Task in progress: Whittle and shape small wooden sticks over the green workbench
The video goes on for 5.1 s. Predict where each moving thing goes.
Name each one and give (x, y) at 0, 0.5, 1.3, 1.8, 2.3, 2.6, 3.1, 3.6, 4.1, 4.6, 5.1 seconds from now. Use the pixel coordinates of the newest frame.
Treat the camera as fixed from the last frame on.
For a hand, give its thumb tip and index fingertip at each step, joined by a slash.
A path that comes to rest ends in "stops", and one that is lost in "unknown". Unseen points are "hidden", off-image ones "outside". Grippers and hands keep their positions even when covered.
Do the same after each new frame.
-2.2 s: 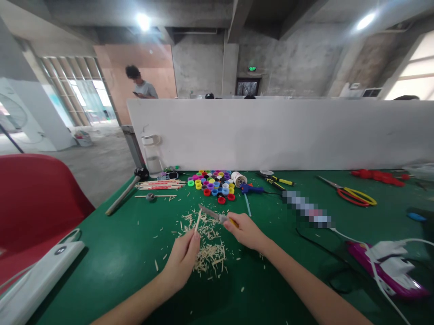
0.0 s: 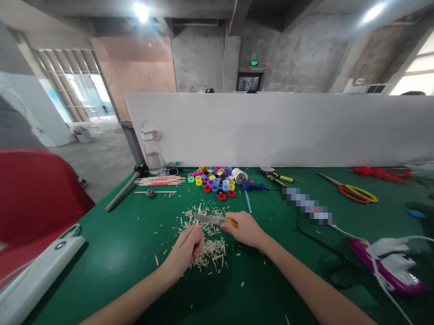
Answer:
thin wooden stick: (198, 216) (201, 217) (202, 223) (201, 223) (220, 245) (200, 221) (222, 252) (192, 211) (205, 231) (223, 257) (199, 220)
yellow utility knife: (221, 220) (228, 209) (225, 220) (227, 213) (230, 212) (226, 217) (230, 211) (228, 216) (228, 214) (231, 212) (227, 216)
left hand: (202, 224)/(197, 246) (204, 229)/(200, 252) (205, 229)/(203, 251) (204, 233)/(203, 256) (222, 259)/(211, 277) (206, 232)/(202, 254) (219, 261)/(211, 274) (198, 220)/(194, 238) (209, 242)/(204, 257) (219, 267)/(210, 281) (202, 231)/(197, 247)
right hand: (220, 225)/(232, 229) (226, 212)/(237, 219) (221, 227)/(234, 228) (224, 218)/(236, 222) (226, 217)/(238, 222) (222, 223)/(236, 225) (226, 217)/(238, 222) (226, 222)/(238, 226) (227, 219)/(239, 223) (228, 218)/(238, 224) (224, 221)/(239, 224)

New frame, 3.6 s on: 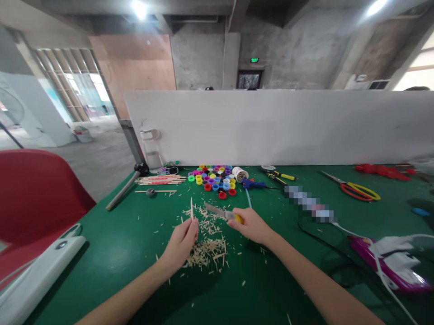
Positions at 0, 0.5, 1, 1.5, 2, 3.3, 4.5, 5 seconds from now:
thin wooden stick: (192, 210) (206, 230) (224, 257) (199, 219) (193, 212) (205, 224) (201, 227) (205, 233)
yellow utility knife: (229, 215) (229, 213) (232, 211) (227, 215) (227, 217) (233, 210) (225, 221) (227, 224)
left hand: (198, 219)/(195, 237) (209, 242)/(205, 256) (219, 267)/(211, 281) (203, 231)/(197, 247) (196, 221)/(189, 238) (203, 236)/(199, 253) (201, 236)/(196, 254) (208, 241)/(204, 251)
right hand: (227, 221)/(239, 225) (227, 219)/(240, 223) (229, 217)/(239, 223) (224, 220)/(240, 224) (224, 223)/(238, 225) (231, 214)/(243, 218) (222, 228)/(236, 229) (223, 231)/(235, 229)

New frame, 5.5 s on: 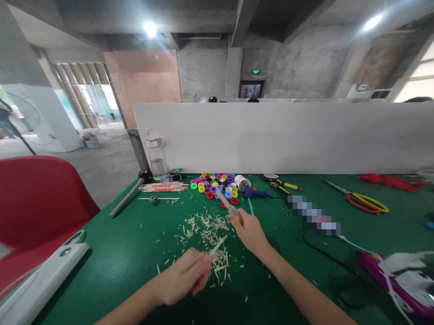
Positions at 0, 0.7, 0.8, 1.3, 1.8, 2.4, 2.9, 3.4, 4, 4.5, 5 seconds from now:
thin wooden stick: (217, 247) (204, 235) (202, 234) (199, 223) (206, 237) (203, 236) (188, 219) (226, 266) (218, 253) (203, 235) (200, 226)
yellow utility knife: (233, 210) (229, 229) (228, 227) (235, 227) (229, 220) (226, 232) (233, 224) (229, 222) (232, 220) (226, 230) (229, 231)
left hand: (213, 255)/(204, 288) (207, 244)/(204, 266) (206, 246)/(203, 271) (200, 233)/(199, 256) (205, 245)/(199, 279) (207, 239)/(204, 267) (192, 227)/(194, 250) (221, 279)/(212, 299) (217, 266)/(213, 284) (206, 242)/(203, 266) (201, 235)/(199, 260)
right hand: (229, 218)/(237, 227) (225, 234)/(237, 236) (225, 234)/(237, 235) (232, 232)/(241, 236) (228, 224)/(237, 230) (227, 236)/(238, 239) (232, 230)/(241, 237) (229, 227)/(239, 233) (230, 226)/(239, 232) (225, 237)/(236, 241) (228, 237)/(238, 241)

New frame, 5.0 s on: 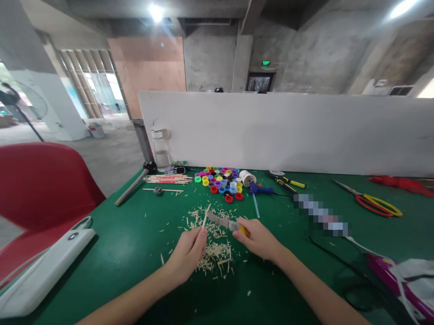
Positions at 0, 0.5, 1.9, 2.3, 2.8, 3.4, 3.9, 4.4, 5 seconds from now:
thin wooden stick: (205, 219) (209, 230) (210, 224) (217, 234) (201, 215) (202, 218) (206, 219) (210, 232) (205, 220)
yellow utility knife: (233, 226) (230, 226) (236, 222) (234, 217) (235, 221) (231, 225) (244, 215) (231, 227) (236, 222)
left hand: (206, 227)/(203, 252) (213, 235)/(208, 259) (212, 233)/(208, 261) (221, 247)/(212, 280) (205, 225)/(203, 248) (205, 226)/(203, 252) (208, 228)/(204, 254) (216, 235)/(210, 263) (210, 230)/(206, 255)
right hand: (232, 231)/(243, 236) (228, 234)/(240, 236) (234, 226)/(244, 232) (232, 221)/(240, 228) (233, 227)/(243, 233) (229, 232)/(241, 235) (241, 219)/(247, 228) (229, 234)/(241, 236) (234, 227)/(243, 234)

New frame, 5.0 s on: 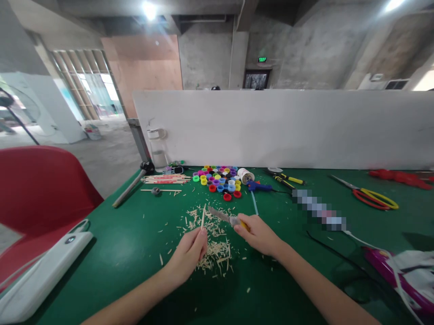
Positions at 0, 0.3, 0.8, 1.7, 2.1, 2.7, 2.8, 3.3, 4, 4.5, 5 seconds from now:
thin wooden stick: (203, 219) (208, 228) (219, 236) (214, 230) (204, 227) (206, 226) (205, 226) (219, 234) (206, 224) (204, 220) (206, 230)
yellow utility knife: (234, 220) (229, 225) (236, 206) (229, 219) (228, 226) (228, 226) (228, 225) (234, 216) (230, 223) (230, 219) (226, 228)
left hand: (208, 229)/(205, 255) (213, 233)/(209, 262) (221, 248)/(215, 276) (216, 239)/(211, 268) (209, 229)/(207, 252) (211, 231)/(207, 256) (210, 229)/(207, 253) (219, 244)/(212, 268) (208, 227)/(205, 247) (208, 231)/(204, 256) (212, 235)/(210, 261)
right hand: (232, 225)/(242, 232) (230, 230)/(240, 236) (235, 211)/(242, 222) (228, 223)/(239, 229) (227, 230)/(239, 233) (228, 231)/(237, 235) (227, 230)/(236, 234) (234, 217)/(245, 225) (229, 228)/(239, 232) (230, 224)/(240, 230) (225, 234)/(234, 237)

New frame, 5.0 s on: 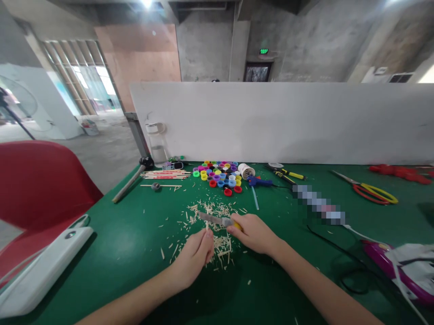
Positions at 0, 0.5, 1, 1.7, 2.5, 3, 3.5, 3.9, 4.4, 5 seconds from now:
thin wooden stick: (207, 225) (207, 218) (210, 227) (205, 215) (216, 226) (207, 221) (199, 210) (206, 219) (206, 222) (207, 225)
yellow utility knife: (227, 222) (235, 212) (227, 223) (233, 215) (235, 206) (229, 218) (235, 212) (230, 218) (227, 223) (229, 224)
left hand: (213, 229)/(211, 254) (211, 230)/(209, 254) (217, 231)/(213, 256) (210, 225)/(209, 249) (216, 234)/(211, 259) (214, 227)/(210, 249) (205, 217)/(203, 238) (213, 223)/(209, 243) (214, 224)/(210, 245) (213, 227)/(210, 248)
right hand: (226, 228)/(235, 231) (236, 216)/(246, 221) (226, 228)/(237, 230) (232, 220)/(242, 225) (233, 209)/(242, 219) (228, 223)/(239, 226) (234, 216)/(243, 223) (230, 224)/(240, 229) (227, 229)/(238, 231) (229, 231)/(238, 232)

